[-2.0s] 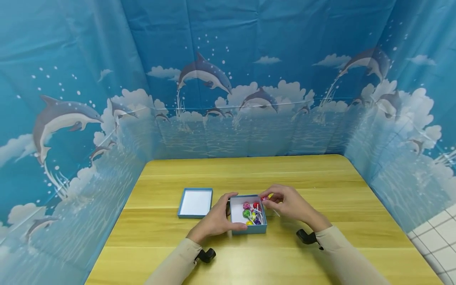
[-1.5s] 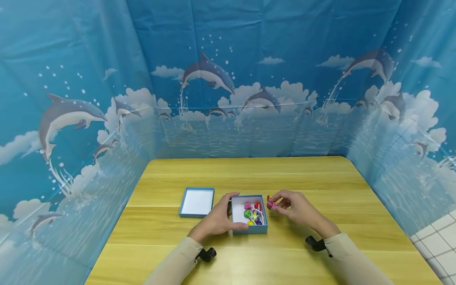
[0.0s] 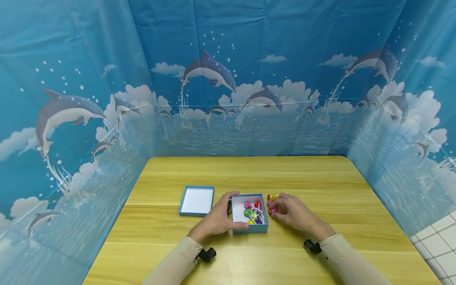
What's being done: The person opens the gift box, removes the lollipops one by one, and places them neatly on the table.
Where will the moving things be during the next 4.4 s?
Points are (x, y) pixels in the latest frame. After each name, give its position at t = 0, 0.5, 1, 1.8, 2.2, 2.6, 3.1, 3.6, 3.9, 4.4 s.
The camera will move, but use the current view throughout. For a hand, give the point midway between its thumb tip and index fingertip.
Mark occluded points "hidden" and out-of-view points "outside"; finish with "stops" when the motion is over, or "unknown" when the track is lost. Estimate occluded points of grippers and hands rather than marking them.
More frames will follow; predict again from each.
right hand: (278, 212) (277, 211) (277, 210) (274, 204) (269, 202) (262, 204) (254, 207) (250, 212) (248, 217) (247, 218)

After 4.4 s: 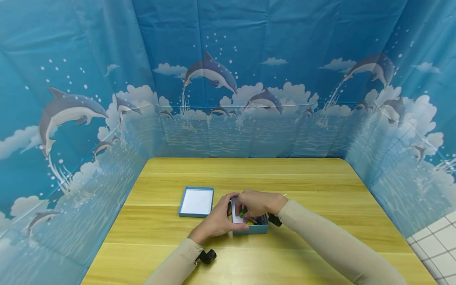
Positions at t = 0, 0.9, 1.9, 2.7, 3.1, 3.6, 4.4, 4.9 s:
green lollipop: (243, 213) (242, 209) (250, 207) (258, 207) (263, 206) (269, 206) (276, 212) (276, 216)
right hand: (247, 219) (246, 214) (254, 211) (261, 209) (265, 208) (272, 208) (280, 213) (281, 217)

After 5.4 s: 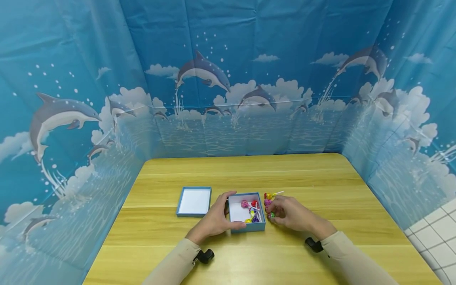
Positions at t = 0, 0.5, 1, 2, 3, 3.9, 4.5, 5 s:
right hand: (276, 217) (276, 218) (275, 217) (275, 212) (259, 206) (248, 208) (244, 212) (244, 212)

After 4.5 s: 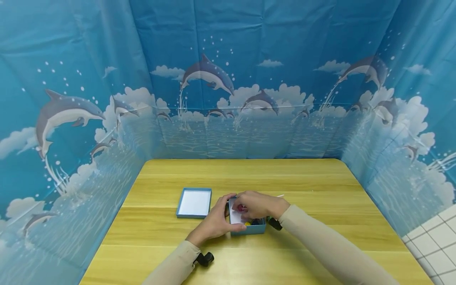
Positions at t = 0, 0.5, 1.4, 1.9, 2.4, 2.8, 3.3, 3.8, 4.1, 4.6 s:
pink lollipop: (242, 208) (240, 209) (242, 211) (249, 211) (257, 210) (262, 211) (269, 214) (271, 219) (272, 221) (272, 225)
right hand: (245, 215) (244, 214) (246, 213) (253, 212) (261, 210) (269, 211) (274, 214) (278, 220) (278, 223) (277, 225)

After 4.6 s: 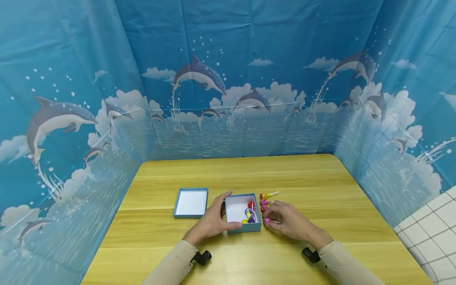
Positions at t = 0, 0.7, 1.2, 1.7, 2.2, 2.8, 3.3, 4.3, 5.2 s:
yellow lollipop: (244, 222) (244, 222) (244, 222) (244, 222) (244, 222) (244, 222) (244, 222) (239, 217) (235, 205)
right hand: (272, 222) (272, 223) (272, 223) (272, 221) (270, 217) (259, 206) (248, 212) (245, 219) (241, 207)

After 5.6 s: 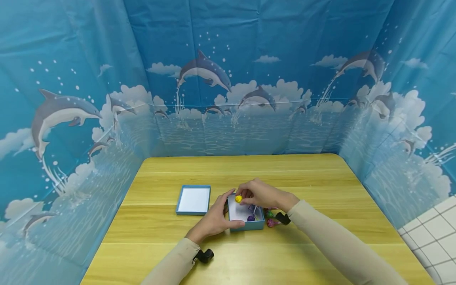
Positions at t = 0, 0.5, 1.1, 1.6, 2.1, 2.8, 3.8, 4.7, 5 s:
yellow lollipop: (239, 199) (246, 193) (259, 188) (268, 185) (278, 184) (288, 190) (288, 192) hidden hidden
right hand: (245, 201) (251, 195) (263, 191) (272, 187) (282, 185) (293, 190) (292, 192) (285, 190) (278, 191)

